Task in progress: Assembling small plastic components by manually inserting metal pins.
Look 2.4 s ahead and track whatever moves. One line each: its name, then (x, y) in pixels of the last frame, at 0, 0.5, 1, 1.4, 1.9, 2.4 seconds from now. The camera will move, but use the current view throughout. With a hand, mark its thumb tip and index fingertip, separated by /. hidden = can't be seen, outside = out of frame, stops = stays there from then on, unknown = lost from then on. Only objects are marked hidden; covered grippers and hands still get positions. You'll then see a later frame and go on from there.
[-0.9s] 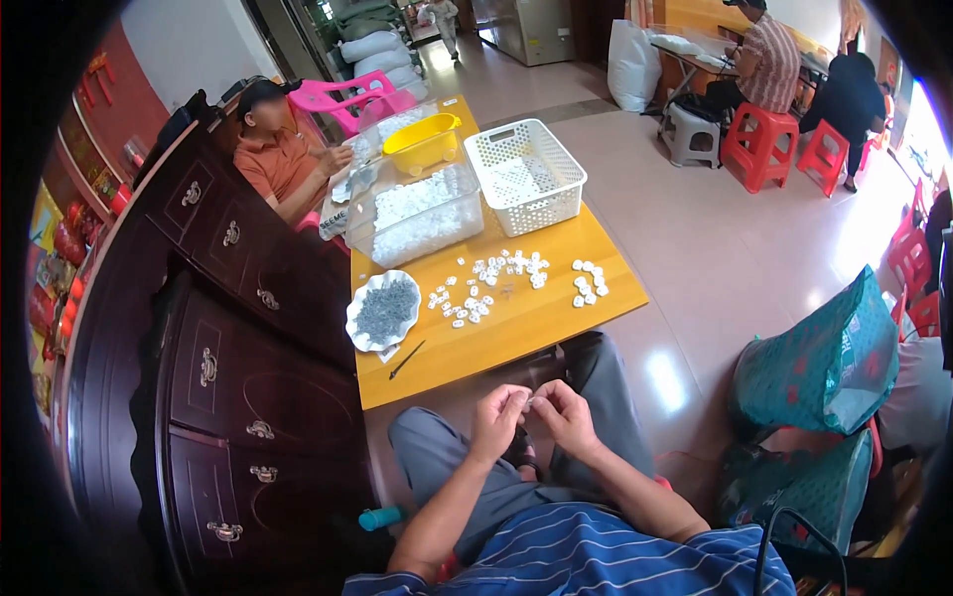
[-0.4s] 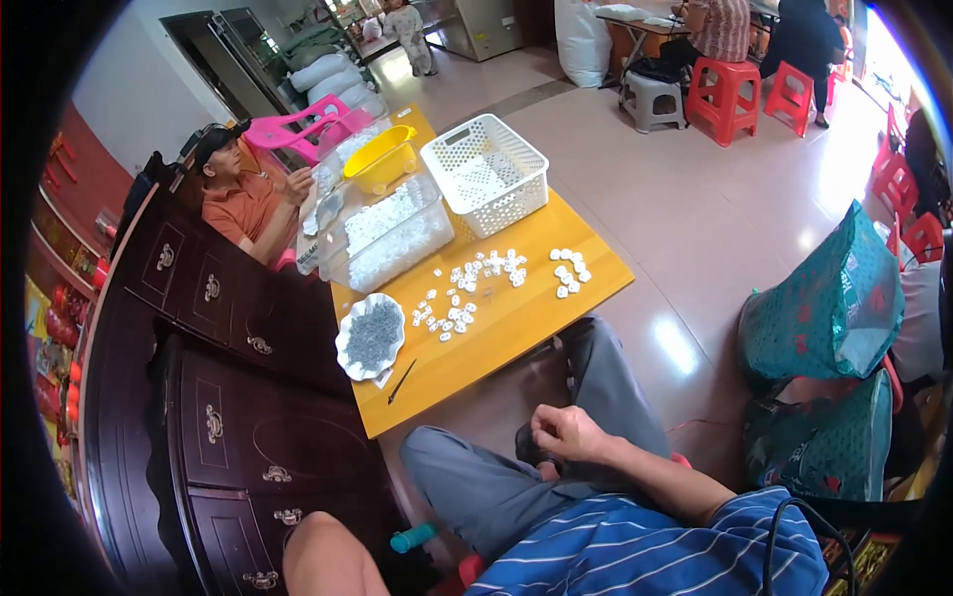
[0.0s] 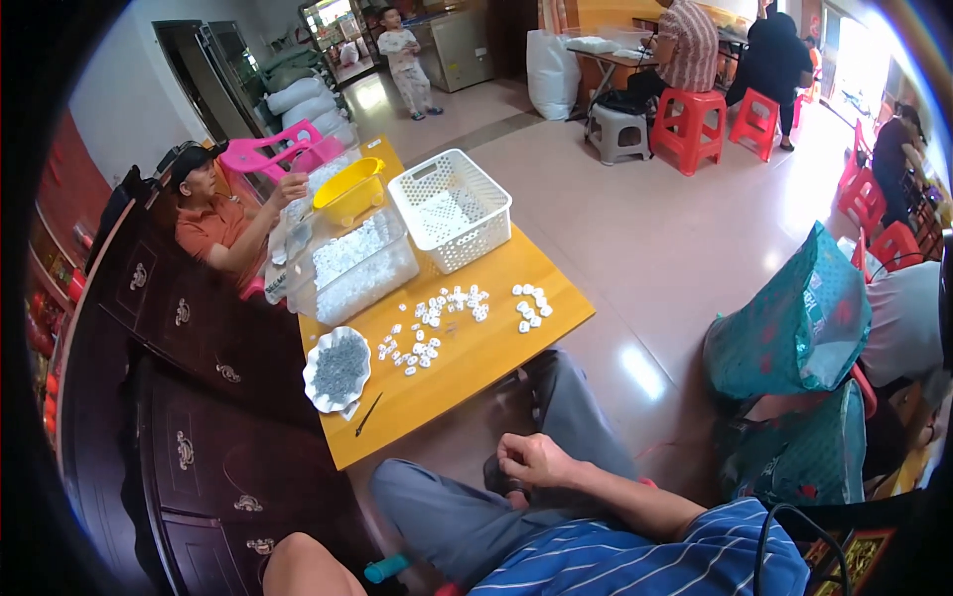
left hand: (319, 573)/(279, 574) (350, 520)/(335, 493) (457, 373)/(448, 350) (465, 356)/(455, 335) (464, 355)/(461, 352) (517, 365)/(509, 346)
right hand: (503, 462)/(507, 457) (510, 456)/(512, 455) (524, 423)/(524, 424) (525, 420)/(525, 421) (523, 423)/(524, 425) (529, 413)/(529, 414)

